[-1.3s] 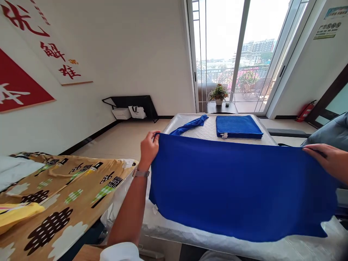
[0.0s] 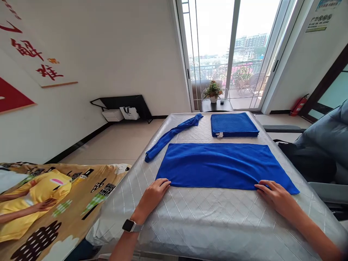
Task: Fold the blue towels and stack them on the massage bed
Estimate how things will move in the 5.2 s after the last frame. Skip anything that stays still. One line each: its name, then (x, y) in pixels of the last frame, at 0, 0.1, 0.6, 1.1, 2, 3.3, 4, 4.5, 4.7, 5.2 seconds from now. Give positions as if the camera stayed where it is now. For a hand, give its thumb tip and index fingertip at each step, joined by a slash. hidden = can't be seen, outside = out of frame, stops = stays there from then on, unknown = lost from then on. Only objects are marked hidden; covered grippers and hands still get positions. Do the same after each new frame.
blue towel with white tag: (222, 165) (221, 165) (221, 172) stops
left hand: (169, 188)/(172, 184) (167, 187)/(171, 185) (163, 190)/(165, 188) (181, 154)/(179, 148) (178, 152)/(175, 147) unknown
right hand: (259, 193)/(255, 186) (260, 191)/(256, 187) (259, 194)/(253, 188) (201, 161)/(201, 153) (256, 153)/(259, 147) (243, 154)/(244, 146) (261, 171)/(267, 163) (224, 175)/(226, 163) (207, 183)/(210, 169) (274, 189)/(280, 177)

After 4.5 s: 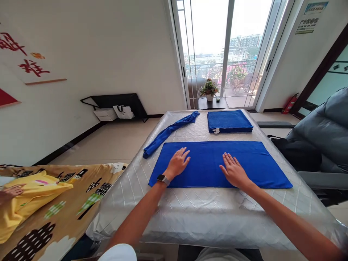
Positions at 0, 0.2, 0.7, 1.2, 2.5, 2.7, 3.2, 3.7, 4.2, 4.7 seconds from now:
blue towel with white tag: (215, 163) (215, 163) (215, 163) (215, 163) (215, 163) (215, 163) (215, 163) (215, 163) (218, 162) (225, 164)
left hand: (189, 158)/(190, 151) (201, 176)/(201, 164) (166, 182)/(159, 171) (176, 146)/(174, 141) (174, 145)/(170, 142) (174, 146)/(170, 142) (176, 143)/(174, 139) (287, 192)/(278, 181) (294, 184)/(290, 183) (297, 175)/(285, 173)
right hand: (222, 167)/(223, 156) (206, 174)/(208, 162) (267, 178)/(273, 167) (203, 159)/(205, 150) (208, 150)/(207, 144) (235, 148)/(234, 142) (254, 146)/(253, 141) (258, 143)/(256, 141) (260, 139)/(259, 140) (268, 131)/(262, 134)

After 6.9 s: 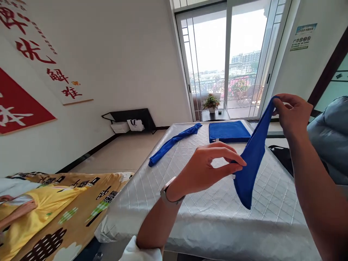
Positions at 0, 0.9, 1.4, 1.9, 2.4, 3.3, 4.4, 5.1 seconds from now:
blue towel with white tag: (252, 161) (209, 171) (208, 169) (205, 175) (206, 154) (208, 167) stops
left hand: (246, 168)/(246, 166) (181, 188)/(182, 186) (179, 185)/(182, 183) (165, 171)/(168, 166) (172, 128)/(173, 129) (178, 186)/(183, 186) (197, 177)/(193, 167) (204, 170)/(201, 163)
right hand: (273, 98)/(273, 96) (236, 191)/(234, 190) (243, 192)/(237, 191) (256, 177)/(251, 168) (235, 126)/(238, 126) (241, 188)/(236, 189) (226, 178)/(229, 168) (222, 164)/(225, 157)

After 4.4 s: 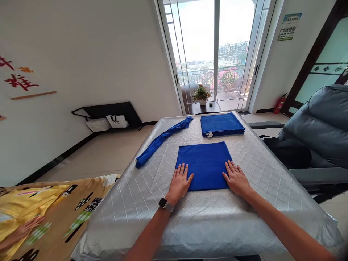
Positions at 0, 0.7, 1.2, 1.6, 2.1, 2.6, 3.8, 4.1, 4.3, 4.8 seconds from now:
left hand: (193, 175)/(188, 165) (200, 168)/(196, 160) (204, 160)/(199, 153) (182, 162)/(177, 157) (184, 162)/(180, 156) (221, 150)/(218, 145) (204, 150)/(199, 145) (219, 157)/(216, 150) (197, 157)/(192, 152) (187, 160)/(181, 154)
right hand: (223, 173)/(225, 162) (218, 159)/(221, 151) (219, 158)/(222, 151) (221, 157)/(225, 150) (217, 148)/(220, 142) (219, 149)/(220, 142) (219, 152)/(222, 146) (219, 153)/(222, 146) (218, 152)/(222, 146) (220, 156)/(223, 149)

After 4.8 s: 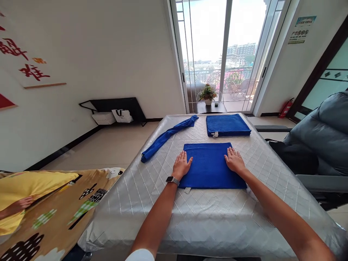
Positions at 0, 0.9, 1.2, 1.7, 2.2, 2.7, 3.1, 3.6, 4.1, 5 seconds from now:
left hand: (192, 157)/(186, 152) (222, 152)/(219, 146) (214, 150)/(211, 145) (203, 147)/(197, 142) (199, 156)/(192, 150) (193, 158)/(186, 152) (193, 157)/(186, 151) (226, 163)/(220, 155) (190, 168)/(184, 160) (234, 177)/(230, 166)
right hand: (225, 156)/(228, 149) (222, 149)/(224, 143) (221, 148)/(225, 143) (221, 148)/(225, 142) (221, 148)/(225, 143) (224, 156)/(228, 149) (225, 160)/(229, 153) (226, 161)/(229, 153) (226, 160)/(230, 153) (229, 175)/(229, 165)

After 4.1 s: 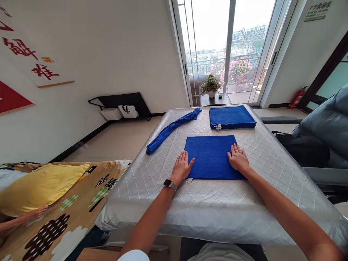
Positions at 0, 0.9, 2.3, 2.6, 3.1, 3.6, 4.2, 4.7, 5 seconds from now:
left hand: (193, 160)/(187, 152) (236, 169)/(232, 158) (199, 168)/(191, 159) (230, 153)/(225, 145) (194, 148)/(188, 143) (195, 148)/(188, 143) (202, 147)/(196, 142) (221, 141)/(216, 137) (197, 142)/(191, 138)
right hand: (228, 153)/(232, 145) (231, 167)/(232, 157) (227, 151)/(231, 144) (227, 151)/(231, 144) (227, 151)/(231, 144) (226, 141)/(229, 135) unknown

